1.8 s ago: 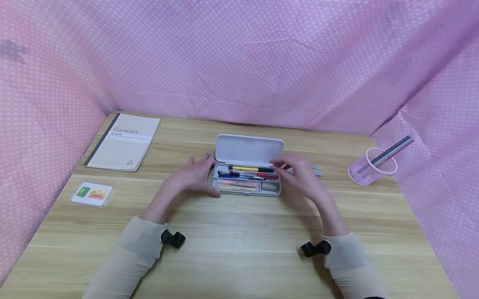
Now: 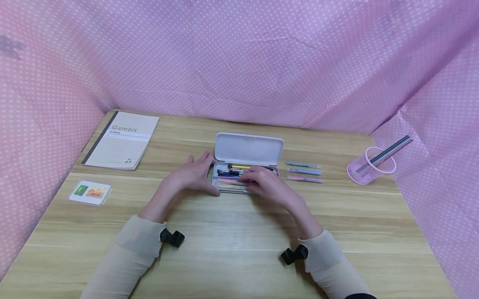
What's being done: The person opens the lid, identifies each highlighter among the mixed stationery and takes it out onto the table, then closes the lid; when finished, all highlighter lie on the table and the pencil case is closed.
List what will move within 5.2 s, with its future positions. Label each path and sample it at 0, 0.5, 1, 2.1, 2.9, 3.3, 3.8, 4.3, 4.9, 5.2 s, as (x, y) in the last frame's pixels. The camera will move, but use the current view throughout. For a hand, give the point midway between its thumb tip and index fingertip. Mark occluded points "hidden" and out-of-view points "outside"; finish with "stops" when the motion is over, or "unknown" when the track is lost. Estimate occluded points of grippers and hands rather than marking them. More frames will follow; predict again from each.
pink-orange highlighter: (234, 181) (234, 181) (235, 181) (279, 177) (303, 180) (303, 184) stops
right hand: (240, 185) (240, 185) (241, 186) (284, 180) (311, 185) (310, 186) stops

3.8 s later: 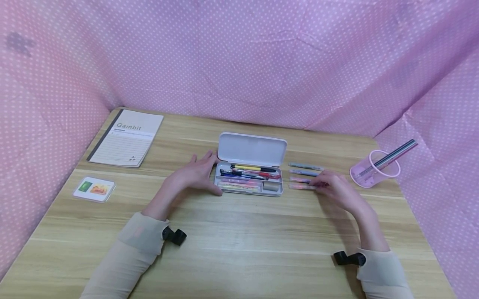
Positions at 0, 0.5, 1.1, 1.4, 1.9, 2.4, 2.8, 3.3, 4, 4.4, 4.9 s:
right hand: (314, 189) (313, 190) (313, 190) (313, 191) (313, 191) (297, 180) (255, 177) (240, 184) (243, 189) stops

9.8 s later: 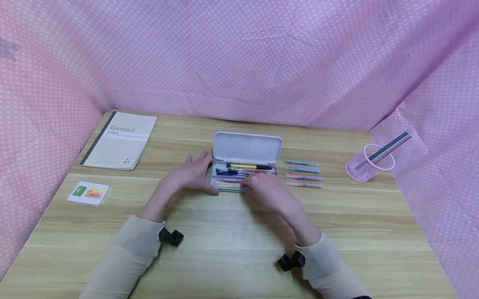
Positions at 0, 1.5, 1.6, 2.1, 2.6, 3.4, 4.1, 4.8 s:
pale yellow highlighter: (233, 185) (241, 185) (249, 184) (294, 184) (305, 190) stops
right hand: (242, 190) (250, 187) (258, 186) (304, 186) (319, 192) (316, 196) stops

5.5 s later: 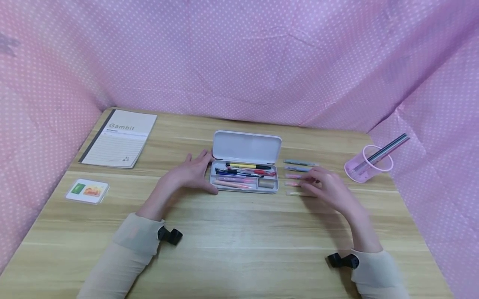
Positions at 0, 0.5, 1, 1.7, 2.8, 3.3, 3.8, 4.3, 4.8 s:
pale pink highlighter: (231, 185) (231, 185) (231, 185) (231, 185) (233, 186) (234, 186) (239, 185) (276, 185) (304, 197)
right hand: (300, 184) (262, 174) (237, 179) (240, 188) (241, 189) (242, 188) (249, 186) (286, 189) (312, 200)

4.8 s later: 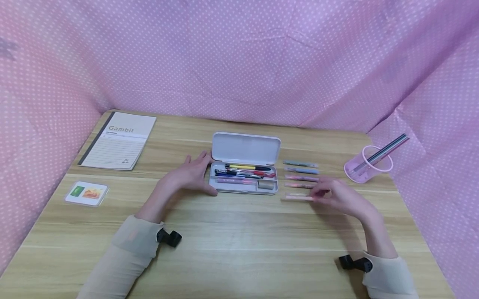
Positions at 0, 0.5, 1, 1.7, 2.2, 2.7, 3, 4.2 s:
pale pink highlighter: (303, 198) (303, 202) (305, 203) (304, 202) (304, 202) (304, 204) (304, 204) (313, 204)
right hand: (312, 201) (314, 205) (315, 206) (315, 206) (315, 205) (315, 206) (313, 204) (235, 185)

